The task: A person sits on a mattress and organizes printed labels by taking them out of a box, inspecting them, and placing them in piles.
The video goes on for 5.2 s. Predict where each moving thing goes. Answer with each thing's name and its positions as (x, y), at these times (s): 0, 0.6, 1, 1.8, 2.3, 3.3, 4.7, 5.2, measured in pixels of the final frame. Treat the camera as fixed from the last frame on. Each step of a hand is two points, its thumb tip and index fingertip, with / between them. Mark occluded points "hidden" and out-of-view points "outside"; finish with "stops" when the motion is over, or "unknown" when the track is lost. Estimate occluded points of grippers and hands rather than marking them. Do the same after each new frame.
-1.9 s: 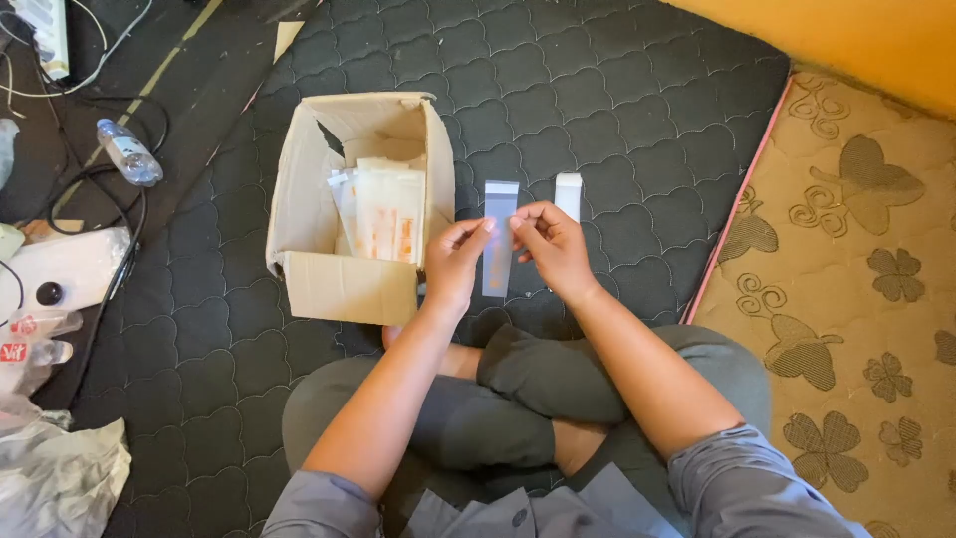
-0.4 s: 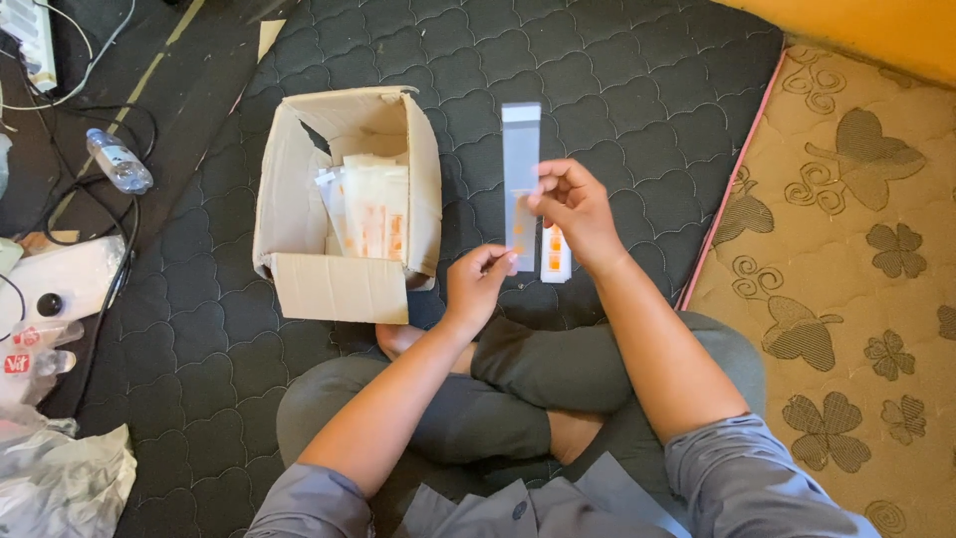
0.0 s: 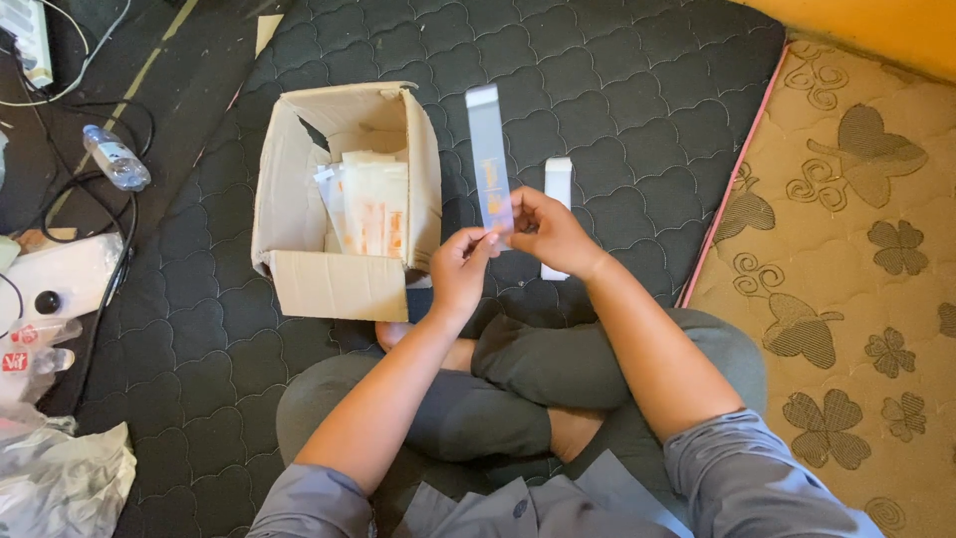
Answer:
translucent label sleeve with orange print: (490, 161) (531, 211) (531, 209) (532, 209) (534, 210) (548, 173) (468, 197) (455, 210)
left hand: (493, 235)/(495, 236) (524, 267)/(523, 265) (524, 271)/(524, 268) (528, 276)/(524, 273) (530, 282)/(525, 277) (492, 237)/(491, 236) (474, 217)/(474, 208) (476, 213)/(472, 210)
right hand: (505, 240)/(505, 215) (545, 191)/(545, 181) (548, 180)/(548, 179) (549, 176)/(549, 174) (550, 175)/(550, 173) (589, 158)/(590, 157) (516, 208)/(525, 201) (507, 217)/(513, 206)

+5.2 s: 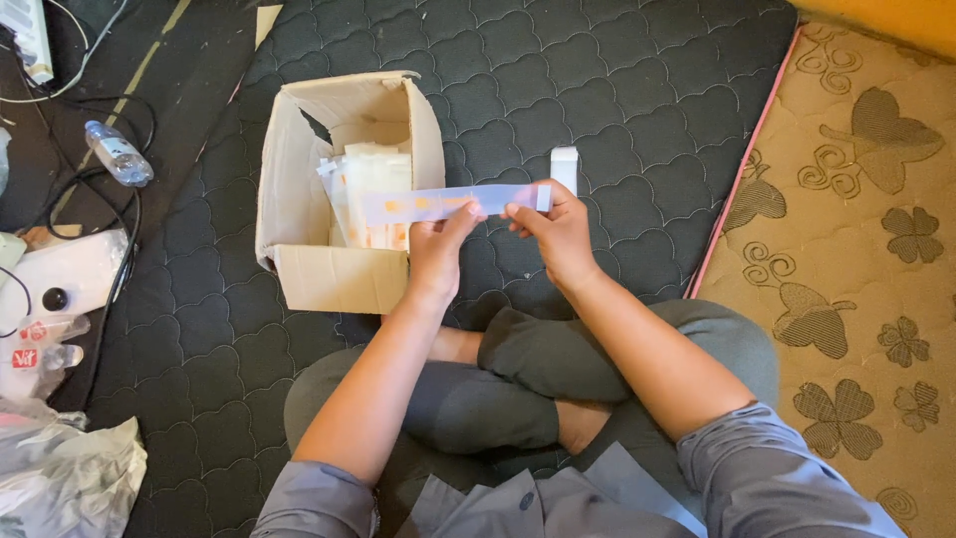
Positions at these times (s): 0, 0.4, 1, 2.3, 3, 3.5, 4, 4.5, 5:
translucent label sleeve with orange print: (457, 202) (485, 181) (512, 176) (492, 172) (494, 171) (495, 172) (491, 167) (493, 173) (497, 175)
left hand: (479, 205)/(474, 202) (424, 187)/(423, 180) (431, 191)/(429, 190) (411, 186)/(407, 181) (414, 185)/(408, 181) (414, 185)/(408, 181) (407, 183)/(407, 179) (412, 190)/(407, 173) (418, 193)/(404, 186)
right hand: (510, 208)/(517, 198) (537, 185)/(546, 177) (529, 195)/(531, 184) (559, 165)/(569, 161) (559, 164)/(571, 158) (561, 164)/(572, 156) (564, 160)/(567, 151) (584, 159)/(572, 149) (570, 161)/(594, 127)

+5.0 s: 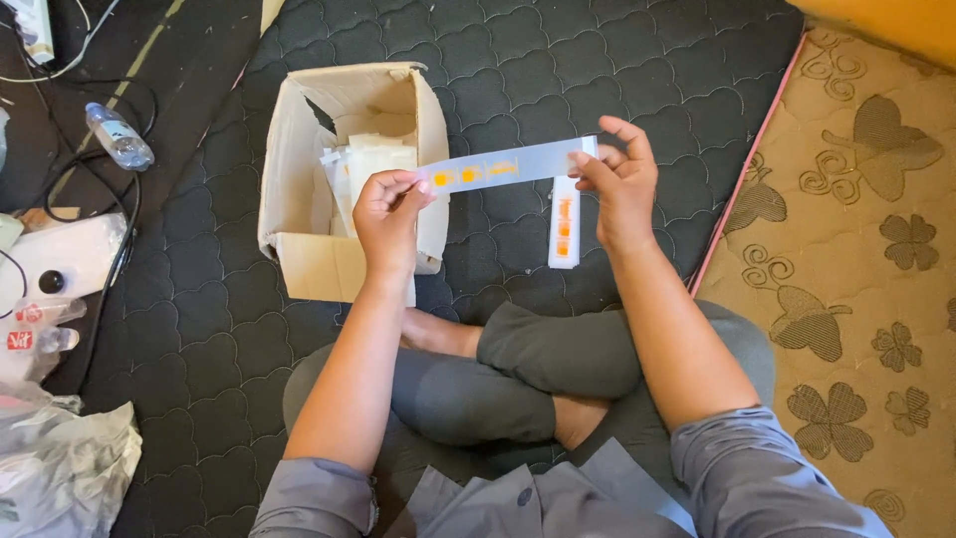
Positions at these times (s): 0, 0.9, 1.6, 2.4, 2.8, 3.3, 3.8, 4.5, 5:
translucent label sleeve with orange print: (505, 167) (534, 193) (500, 170) (509, 172) (510, 164) (503, 172) (526, 167) (552, 191) (534, 162)
left hand: (425, 183)/(412, 176) (474, 206)/(465, 201) (421, 186)/(402, 178) (558, 178)/(538, 166) (502, 172)/(487, 163) (428, 191)/(416, 182) (452, 198)/(440, 183) (555, 266)/(546, 258) (540, 247)/(531, 237)
right hand: (578, 156)/(603, 123) (502, 211)/(505, 205) (555, 168)/(560, 164) (564, 170)/(571, 164) (570, 168)/(578, 162) (562, 172)/(571, 167) (584, 160)/(593, 149) (566, 146)/(577, 123) (538, 197)/(541, 145)

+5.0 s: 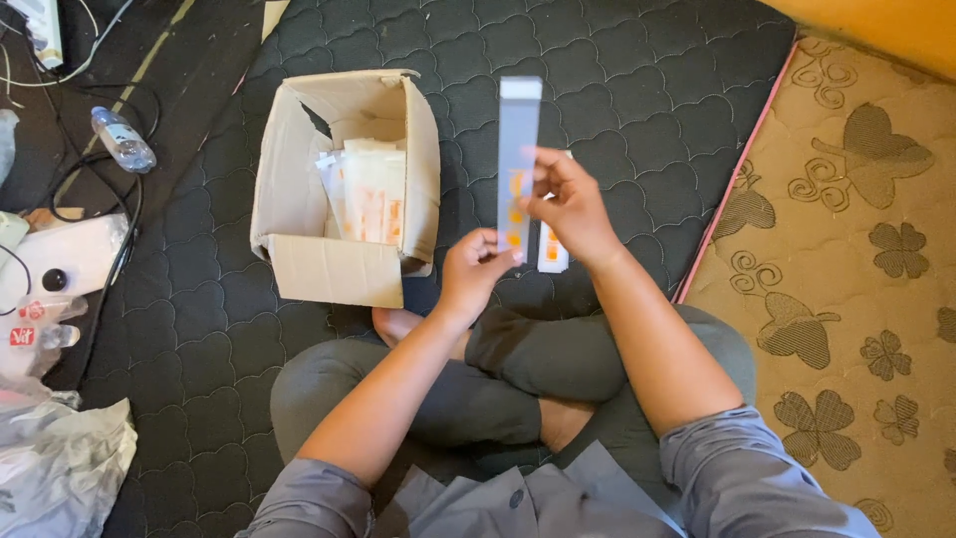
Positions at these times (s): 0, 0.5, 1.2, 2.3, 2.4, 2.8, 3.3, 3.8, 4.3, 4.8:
translucent label sleeve with orange print: (517, 169) (488, 183) (524, 184) (527, 187) (530, 188) (535, 192) (539, 195) (542, 193) (551, 188) (552, 202)
left hand: (523, 252)/(516, 242) (501, 237)/(486, 222) (530, 262)/(518, 250) (531, 166)/(528, 169) (535, 170)/(529, 174) (539, 223)/(535, 224) (545, 263)/(539, 259) (546, 264)/(542, 259) (548, 261)/(543, 255) (540, 261)/(533, 251)
right hand: (522, 203)/(523, 153) (501, 225)/(492, 186) (538, 179)/(539, 161) (539, 165)/(541, 153) (541, 163)/(542, 153) (549, 156)/(553, 147) (553, 151)/(558, 143) (555, 151)/(559, 142) (568, 146)/(570, 136) (567, 172)/(569, 160)

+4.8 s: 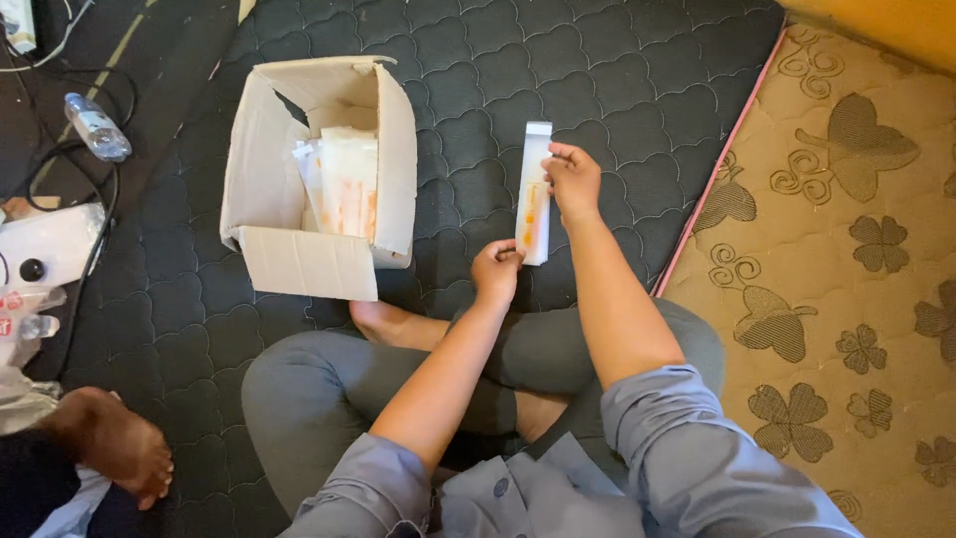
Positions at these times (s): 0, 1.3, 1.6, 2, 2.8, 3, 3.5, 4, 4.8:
translucent label sleeve with orange print: (533, 193) (542, 219) stops
translucent label sleeve with orange print: hidden hidden hidden hidden hidden hidden hidden (321, 152) (437, 205)
left hand: (521, 253)/(515, 242) (308, 172)/(313, 166) (340, 201)/(332, 206) (356, 232)/(350, 219) (362, 233)/(355, 221) (359, 226)/(358, 220) (346, 224)/(350, 220) (330, 200)/(342, 200) (445, 239)/(442, 239)
right hand: (547, 162)/(550, 150) (334, 129)/(329, 114) (269, 106)/(262, 100) (375, 156)/(383, 144) (367, 191)/(366, 172) (366, 194)/(370, 169) (347, 200)/(366, 158) (319, 166)/(339, 137) (452, 185)/(453, 172)

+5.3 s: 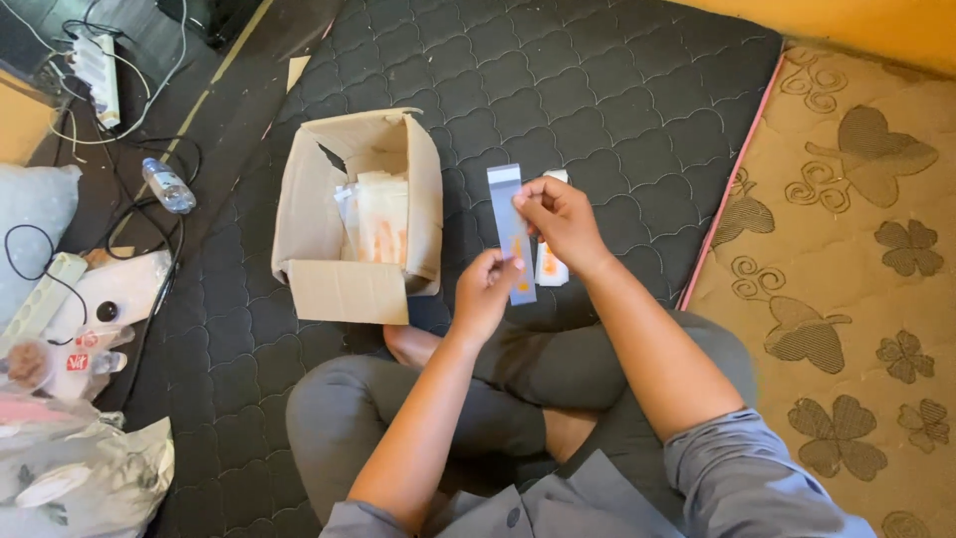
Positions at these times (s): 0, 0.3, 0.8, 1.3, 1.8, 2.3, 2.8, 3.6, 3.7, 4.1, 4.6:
translucent label sleeve with orange print: (512, 235) (529, 218) (530, 225) (521, 216) (534, 233) (540, 220) (525, 206) (514, 194) (520, 205) (532, 241) (533, 240)
left hand: (520, 260)/(517, 265) (529, 222)/(529, 222) (532, 254)/(533, 253) (509, 184)/(512, 186) (528, 217)/(530, 221) (541, 286)/(538, 279) (527, 275)/(525, 268) (521, 268)/(522, 263) (527, 276)/(526, 271) (533, 305)/(531, 297) (537, 311)/(534, 301)
right hand: (519, 203)/(518, 199) (536, 188)/(533, 184) (540, 179)/(538, 169) (533, 187)/(531, 183) (539, 182)/(538, 178) (552, 170)/(550, 168) (532, 203)/(532, 175) (529, 227)/(519, 186) (533, 224)/(522, 185) (544, 211)/(537, 175) (545, 201)/(543, 169)

